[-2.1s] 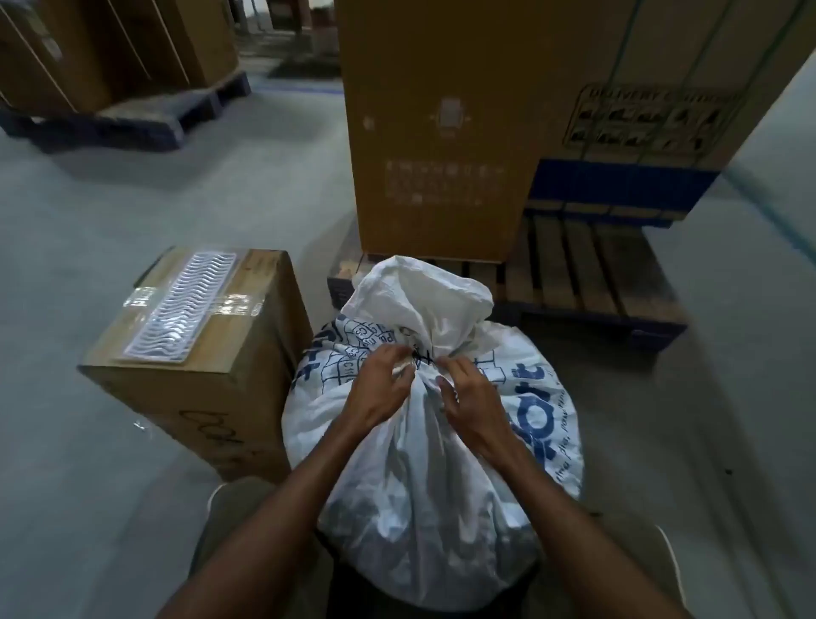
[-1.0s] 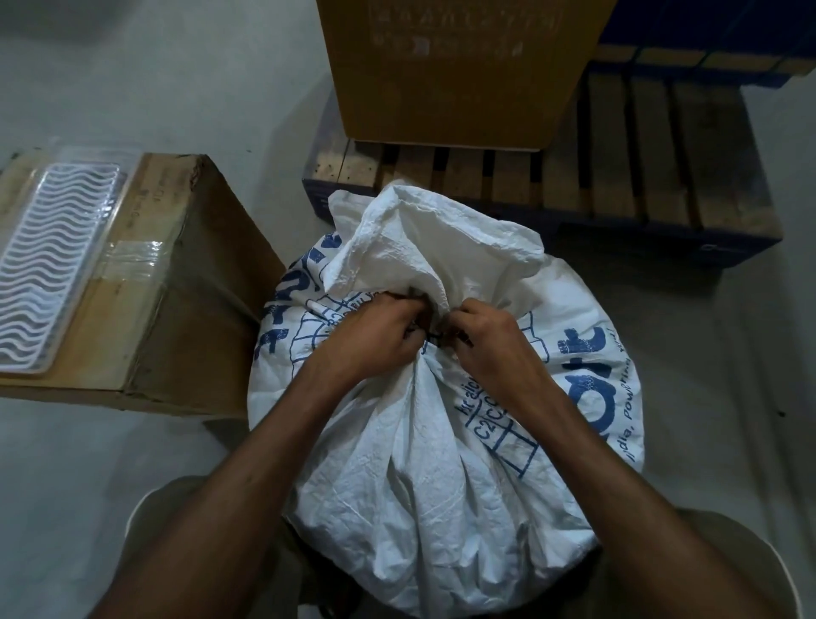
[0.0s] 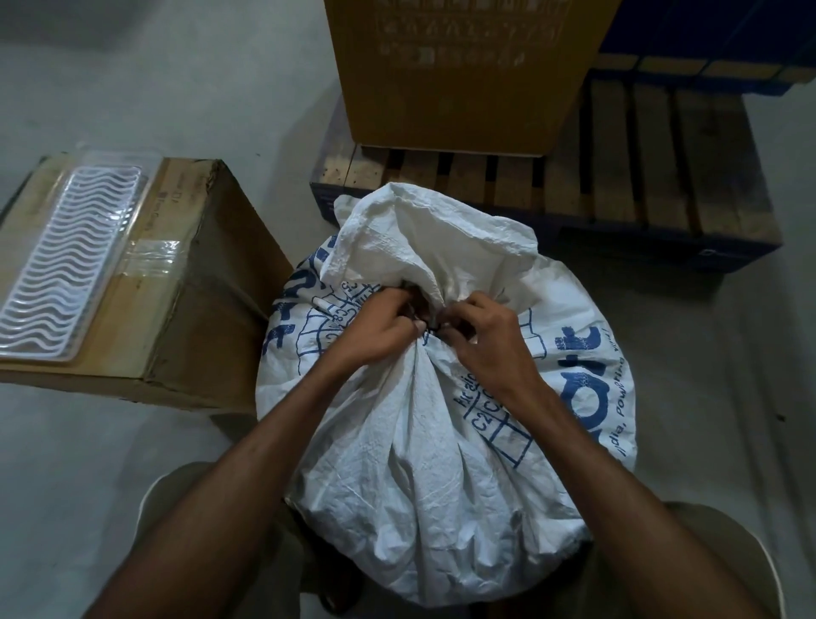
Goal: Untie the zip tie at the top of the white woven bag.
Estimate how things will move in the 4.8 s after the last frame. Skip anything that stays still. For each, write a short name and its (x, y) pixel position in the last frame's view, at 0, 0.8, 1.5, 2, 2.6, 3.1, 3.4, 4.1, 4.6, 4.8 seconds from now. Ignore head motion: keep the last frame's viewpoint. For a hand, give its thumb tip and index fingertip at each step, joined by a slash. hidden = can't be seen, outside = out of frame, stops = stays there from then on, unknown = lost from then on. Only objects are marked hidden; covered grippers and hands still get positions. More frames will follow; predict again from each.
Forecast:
left hand: (419, 326)/(420, 320) (426, 319)/(427, 315) (426, 327)/(430, 312) (415, 333)/(407, 329) (413, 329)/(415, 320) (410, 331)/(424, 318) (410, 335)/(420, 320) (414, 338)/(430, 314) (421, 340)/(425, 325) (422, 338)/(426, 326)

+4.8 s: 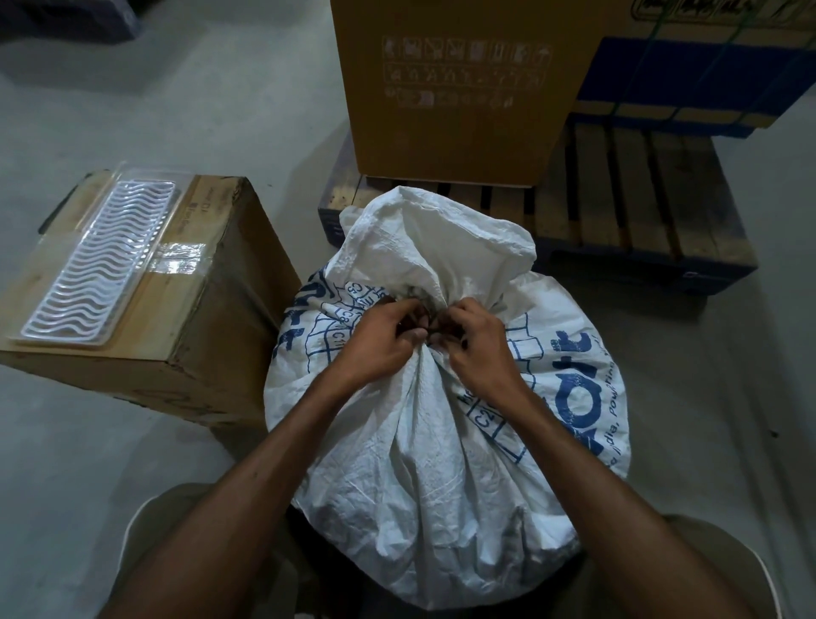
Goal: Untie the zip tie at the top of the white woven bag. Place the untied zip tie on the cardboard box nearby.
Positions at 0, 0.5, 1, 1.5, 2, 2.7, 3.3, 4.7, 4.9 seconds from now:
white woven bag with blue print: (444, 402) (444, 402) (444, 402) (444, 402) (444, 402) (444, 402) (444, 402) (444, 422) (442, 411)
black zip tie: (432, 331) (432, 325) (427, 320) (449, 321) (478, 335) (144, 398) (72, 219) (84, 261) (84, 261)
left hand: (424, 333)/(427, 322) (431, 333)/(434, 315) (405, 314)/(396, 304) (432, 329)/(429, 314) (456, 363)/(458, 359) (95, 443)/(127, 434) (56, 256)/(49, 252) (418, 389)/(422, 371) (420, 358)/(410, 332)
right hand: (434, 338)/(436, 325) (442, 332)/(438, 322) (441, 324)/(440, 319) (463, 311)/(459, 307) (513, 330)/(510, 319) (141, 402)/(137, 392) (108, 243)/(111, 236) (472, 388)/(464, 373) (459, 363)/(454, 340)

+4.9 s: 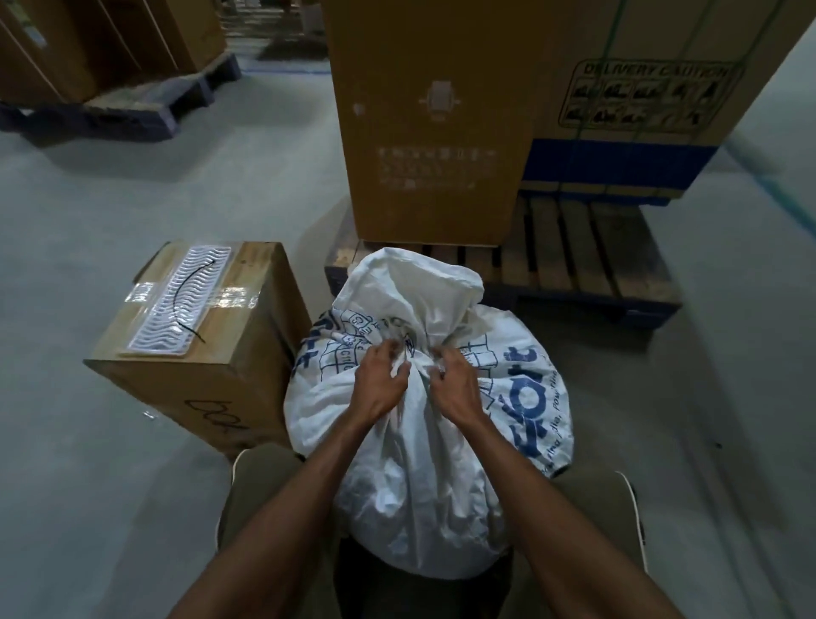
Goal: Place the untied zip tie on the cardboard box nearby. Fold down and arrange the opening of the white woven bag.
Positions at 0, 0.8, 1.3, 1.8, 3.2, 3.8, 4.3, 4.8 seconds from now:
white woven bag with blue print: (427, 415) (428, 430) (424, 442) (423, 444) (428, 457) (416, 476) (421, 447) (423, 424)
left hand: (407, 363)/(400, 347) (401, 397)/(402, 391) (335, 377)/(341, 365) (413, 354)/(413, 326) (421, 403)/(416, 351) (448, 530)/(429, 476) (392, 418)/(403, 407) (406, 437)/(392, 388)
right hand: (435, 368)/(432, 352) (463, 319)/(420, 343) (427, 397)/(432, 378) (427, 361)/(441, 379) (451, 402)/(431, 380) (511, 459)/(499, 454) (455, 435)/(473, 445) (420, 408)/(412, 378)

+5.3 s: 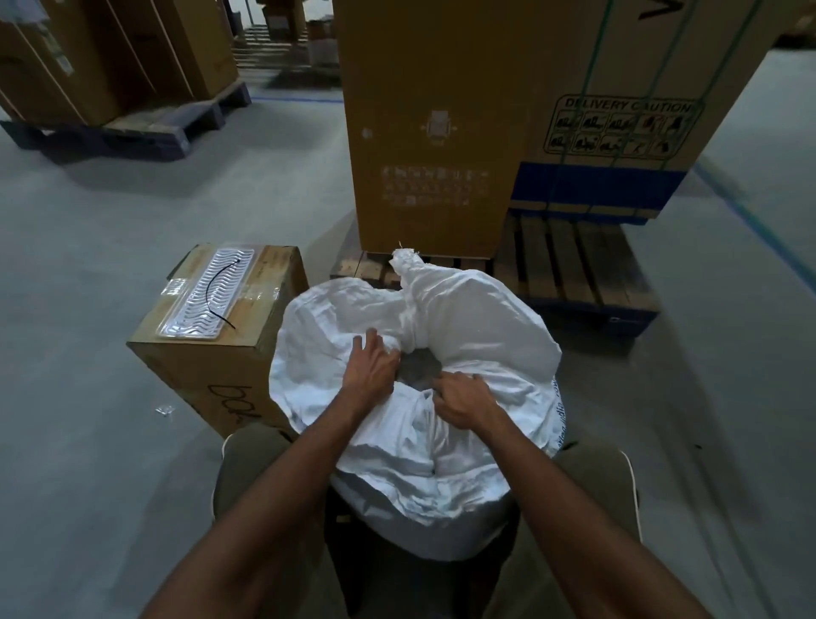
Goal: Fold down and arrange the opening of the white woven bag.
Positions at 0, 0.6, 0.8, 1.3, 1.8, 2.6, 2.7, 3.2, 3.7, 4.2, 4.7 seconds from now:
left hand: (392, 376)/(393, 352) (413, 315)/(404, 271) (406, 321)/(387, 265) (368, 286)/(357, 270) (379, 288)/(355, 267) (410, 273)/(412, 281) (405, 285)/(409, 299) (423, 287)/(420, 294) (433, 305)/(425, 294) (434, 288)/(434, 281) (431, 282)/(419, 299)
right hand: (436, 393)/(433, 390) (457, 332)/(456, 292) (456, 316)/(470, 262) (514, 292)/(497, 279) (469, 276)/(487, 285) (451, 275)/(447, 288) (459, 277)/(459, 299) (442, 264)/(445, 283) (439, 286)/(440, 310) (448, 276)/(446, 295) (460, 291)/(470, 301)

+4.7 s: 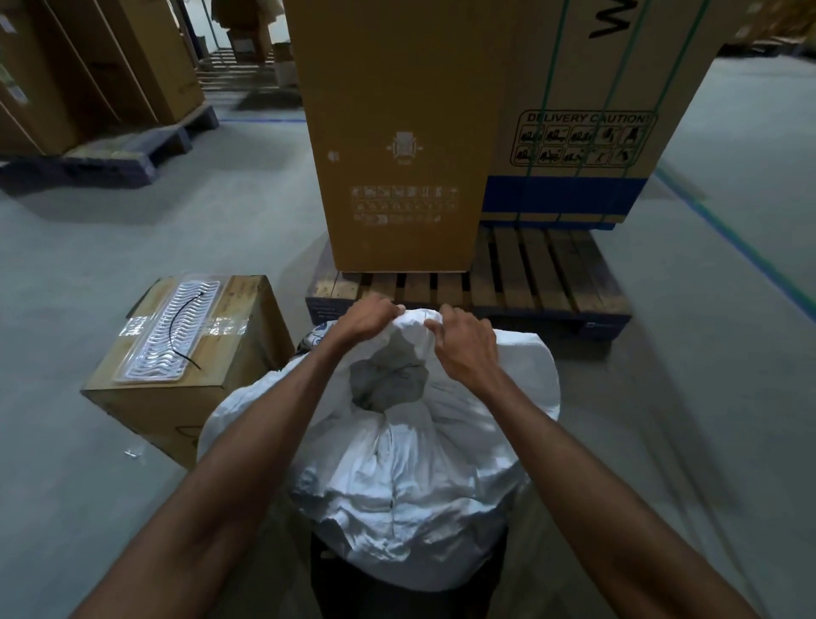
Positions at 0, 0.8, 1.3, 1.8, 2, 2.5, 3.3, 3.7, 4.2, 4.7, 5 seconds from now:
left hand: (402, 307)/(390, 325) (417, 301)/(403, 326) (458, 330)/(449, 314) (447, 334)/(429, 350) (447, 334)/(434, 344) (448, 338)/(442, 326) (447, 325)/(441, 334) (441, 315)/(427, 333) (441, 325)/(426, 343) (465, 329)/(452, 341) (480, 338)/(477, 320)
right hand: (430, 315)/(442, 323) (452, 320)/(455, 346) (455, 314)/(448, 333) (449, 330)/(453, 349) (450, 329)/(451, 346) (448, 334)/(451, 349) (454, 321)/(448, 335) (453, 321)/(458, 352) (457, 333)/(468, 348) (467, 331)/(487, 343) (495, 319)/(488, 340)

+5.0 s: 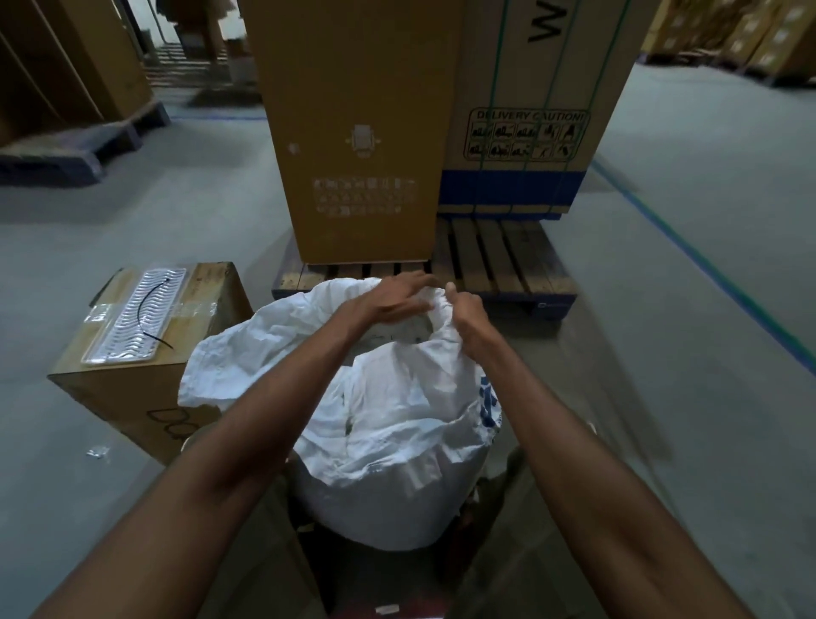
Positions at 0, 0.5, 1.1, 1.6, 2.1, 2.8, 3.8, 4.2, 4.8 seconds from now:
white woven bag with blue print: (372, 408) (374, 406) (376, 400) (366, 415) (373, 425) (364, 425) (361, 419) (360, 419) (367, 414)
left hand: (434, 302)/(432, 290) (440, 296)/(422, 299) (421, 338)/(426, 318) (407, 372)/(409, 326) (399, 357)/(408, 337) (363, 391)/(373, 348) (304, 365)/(311, 375) (294, 372)/(307, 373) (295, 358)/(307, 365)
right hand: (447, 286)/(443, 307) (453, 290)/(456, 310) (442, 282)/(449, 316) (461, 313)/(439, 330) (421, 367)/(409, 338) (398, 380)/(388, 365) (391, 411)/(369, 399) (335, 436)/(332, 391) (368, 429)/(352, 421)

